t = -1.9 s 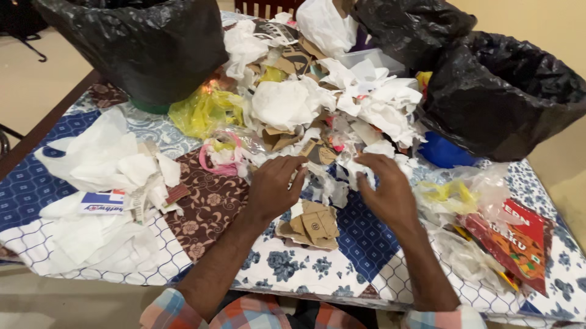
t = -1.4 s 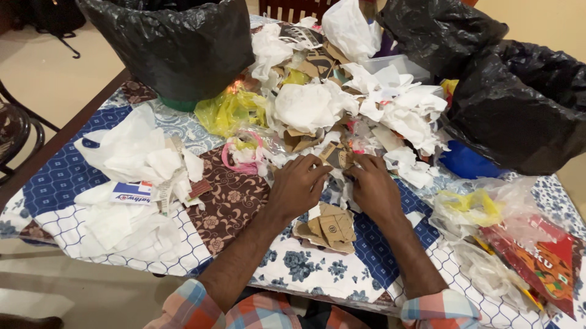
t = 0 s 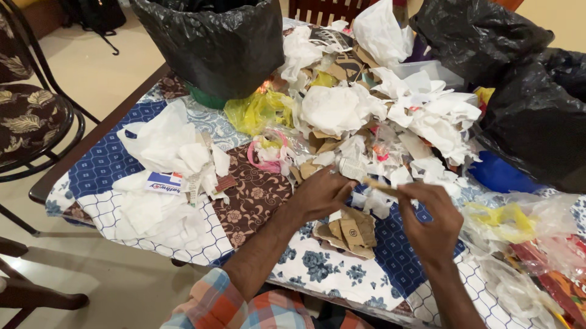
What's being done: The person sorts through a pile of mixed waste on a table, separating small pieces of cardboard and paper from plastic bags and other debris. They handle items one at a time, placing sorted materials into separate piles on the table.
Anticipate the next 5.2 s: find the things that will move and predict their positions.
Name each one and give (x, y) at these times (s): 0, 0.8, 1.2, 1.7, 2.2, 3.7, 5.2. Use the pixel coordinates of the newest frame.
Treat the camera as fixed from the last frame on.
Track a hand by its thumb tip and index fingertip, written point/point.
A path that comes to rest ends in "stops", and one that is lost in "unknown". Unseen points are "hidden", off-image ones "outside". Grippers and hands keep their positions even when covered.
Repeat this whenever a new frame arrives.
cardboard piece with black print: (385, 188) (357, 224) (355, 232) stops
newsprint scrap: (352, 168) (352, 168) (352, 168) (360, 181) (366, 172) hidden (192, 148)
flat brown cardboard piece: (309, 169) (309, 169) (309, 169) (309, 169) (309, 169) (309, 169) (325, 164)
left hand: (355, 184)/(346, 195) (351, 230)/(348, 209) (349, 238)/(348, 217) (349, 189)/(350, 176) (368, 178)/(371, 158) (189, 152)/(188, 148) (328, 163)/(327, 158)
right hand: (400, 195)/(403, 187) (385, 223)/(382, 208) (379, 205)/(375, 199) (360, 193)/(361, 169) (388, 173)/(386, 161) (378, 182)/(379, 172) (374, 185)/(376, 170)

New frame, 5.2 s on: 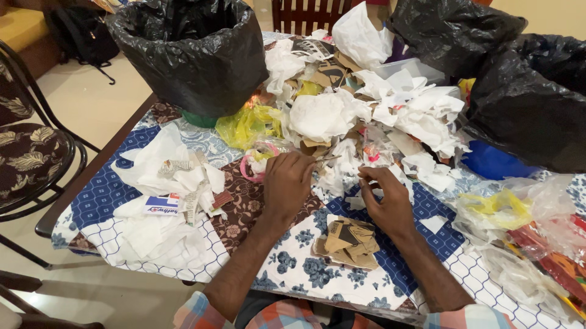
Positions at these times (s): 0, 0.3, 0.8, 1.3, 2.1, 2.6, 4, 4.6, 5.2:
flat brown cardboard piece: (311, 167) (348, 174) (334, 209) (316, 235) (307, 240) stops
small torn cardboard scraps: hidden hidden (304, 179) (304, 179) (307, 180) hidden (330, 234) (340, 236) (340, 236)
left hand: (313, 167)/(312, 161) (334, 179)/(334, 173) (318, 215)/(319, 206) (291, 247)/(304, 237) (307, 195)/(306, 177) (305, 175)/(304, 174) (332, 200)/(327, 204) (313, 193)/(312, 190) (316, 192)/(315, 180)
right hand: (361, 183)/(361, 168) (359, 185)/(362, 168) (353, 215)/(349, 205) (358, 208)/(356, 199) (360, 205)/(356, 198) (361, 205)/(356, 198) (351, 261)/(344, 248) (331, 197)/(326, 177) (339, 188)/(334, 179)

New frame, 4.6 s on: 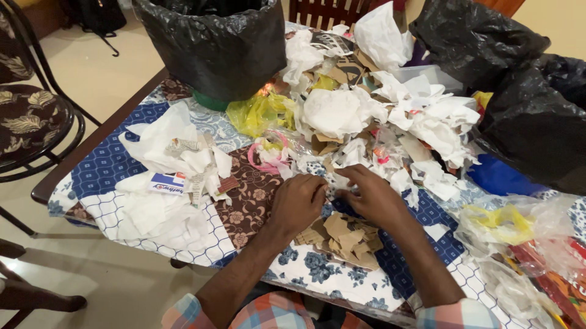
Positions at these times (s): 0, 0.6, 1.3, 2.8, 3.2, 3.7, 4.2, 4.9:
crumpled white plastic bag: (337, 111) (337, 111) (337, 111) (337, 111) (351, 108) (347, 90) (353, 134) (371, 156)
tiny pale cardboard scrap: (337, 177) (336, 182) (344, 184) (354, 187) (354, 187) (354, 187) (354, 187) hidden
left hand: (324, 188)/(324, 185) (327, 187)/(327, 175) (334, 171)/(331, 163) (356, 151)/(352, 134) (340, 122)/(335, 99) (314, 95)/(313, 87) (334, 144)/(336, 126) (359, 169)/(351, 144)
right hand: (341, 194)/(338, 173) (348, 186)/(344, 176) (363, 183)/(372, 150) (370, 180)/(366, 165) (371, 179)/(368, 165) (377, 173)/(397, 146) (370, 171)/(409, 127) (378, 172)/(388, 147)

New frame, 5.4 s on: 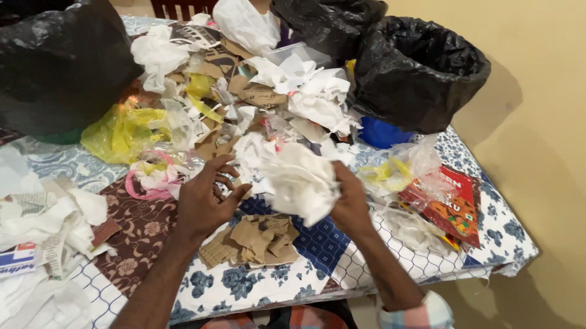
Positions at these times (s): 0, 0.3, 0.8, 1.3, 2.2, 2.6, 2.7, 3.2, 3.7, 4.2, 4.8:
crumpled white plastic bag: (300, 181) (381, 172) (395, 180) (404, 176) stops
curled brown cardboard piece: (216, 144) (216, 144) (216, 144) (216, 144) (226, 151) (238, 154) (236, 157) (236, 205) (238, 237) (220, 243) (220, 243)
brown paper piece with lettering: (261, 95) (261, 95) (261, 95) (261, 95) (261, 95) (261, 95) (261, 95) (261, 95) (261, 95) (261, 95) (248, 95)
left hand: (250, 188)/(234, 157) (246, 187)/(235, 168) (241, 182)/(236, 170) (235, 181)/(232, 172) (218, 177)/(213, 171) (228, 178)/(213, 152) (221, 177)/(217, 156) (214, 223)/(217, 207) (217, 247)/(224, 230) (226, 182)/(227, 180) (217, 183)/(213, 185)
right hand: (305, 194)/(309, 172) (401, 191)/(400, 169) (383, 204)/(400, 183) (307, 188)/(313, 167) (235, 140)/(230, 138) (254, 149)/(252, 139) (250, 163)/(248, 149) (285, 150)/(270, 146) (280, 153)/(272, 148) (276, 138)/(276, 128) (272, 103)/(268, 98)

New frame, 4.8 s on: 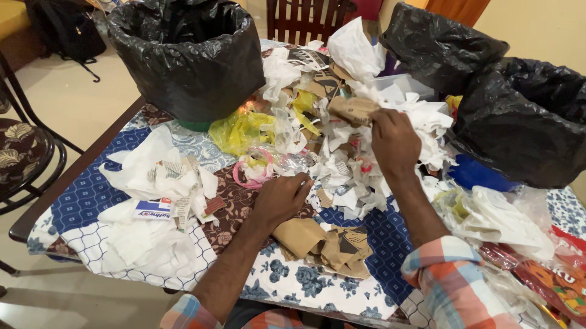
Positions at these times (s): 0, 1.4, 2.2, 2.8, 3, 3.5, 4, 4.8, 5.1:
brown paper piece with lettering: (353, 110) (317, 180) (312, 234) (313, 229) (316, 230) (313, 231) (313, 231) (310, 234) (317, 229)
bunch of white paper shreds: (350, 199) hidden (337, 190) (360, 169) (355, 174) stops
small white paper scrap: hidden hidden hidden hidden hidden (398, 170) (345, 176) (199, 175) (185, 176)
left hand: (311, 183)/(305, 184) (308, 184)/(307, 171) (289, 253)/(309, 225) (314, 269)/(312, 227) (311, 259)/(313, 229) (301, 231)/(310, 204) (345, 186)/(341, 163) (181, 173)/(192, 158) (171, 181)/(182, 168)
right hand: (376, 120)/(373, 115) (343, 195)/(350, 161) (327, 211)/(316, 193) (368, 164)/(366, 161) (380, 179)/(391, 168) (398, 170)/(397, 161) (353, 182)/(353, 173) (311, 250)/(299, 223) (326, 252)/(309, 230)

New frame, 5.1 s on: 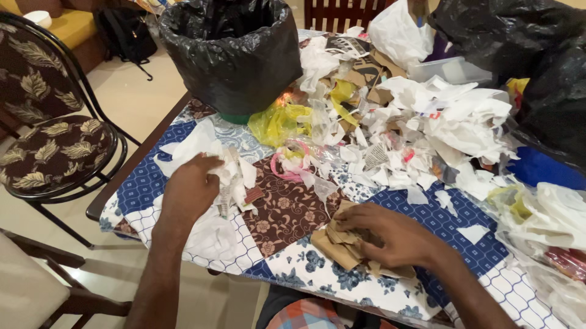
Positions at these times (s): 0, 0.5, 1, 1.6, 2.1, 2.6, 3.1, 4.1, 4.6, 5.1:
brown paper piece with lettering: (346, 227) (351, 222) (357, 214) (357, 214) (357, 214) (357, 214) (357, 214) (356, 223) (360, 218) (360, 218)
crumpled white paper scrap: hidden hidden hidden (395, 178) (383, 180) (391, 185) (377, 167) (350, 174) (349, 175) (355, 174)
left hand: (210, 173)/(220, 161) (216, 172)/(202, 162) (325, 185)/(323, 170) (345, 160)/(353, 163) (382, 193)/(380, 156) (388, 199)/(389, 176) (365, 180)/(370, 168) (324, 173)/(329, 163) (334, 177)/(338, 164) (343, 183)/(347, 172)
right hand: (358, 249)/(342, 226) (358, 248)/(345, 222) (409, 174)/(412, 165) (402, 187)/(401, 181) (392, 189)/(390, 179) (396, 188)/(394, 182) (397, 188)/(397, 171) (356, 244)/(349, 213) (358, 204)/(366, 167) (366, 188)/(366, 175)

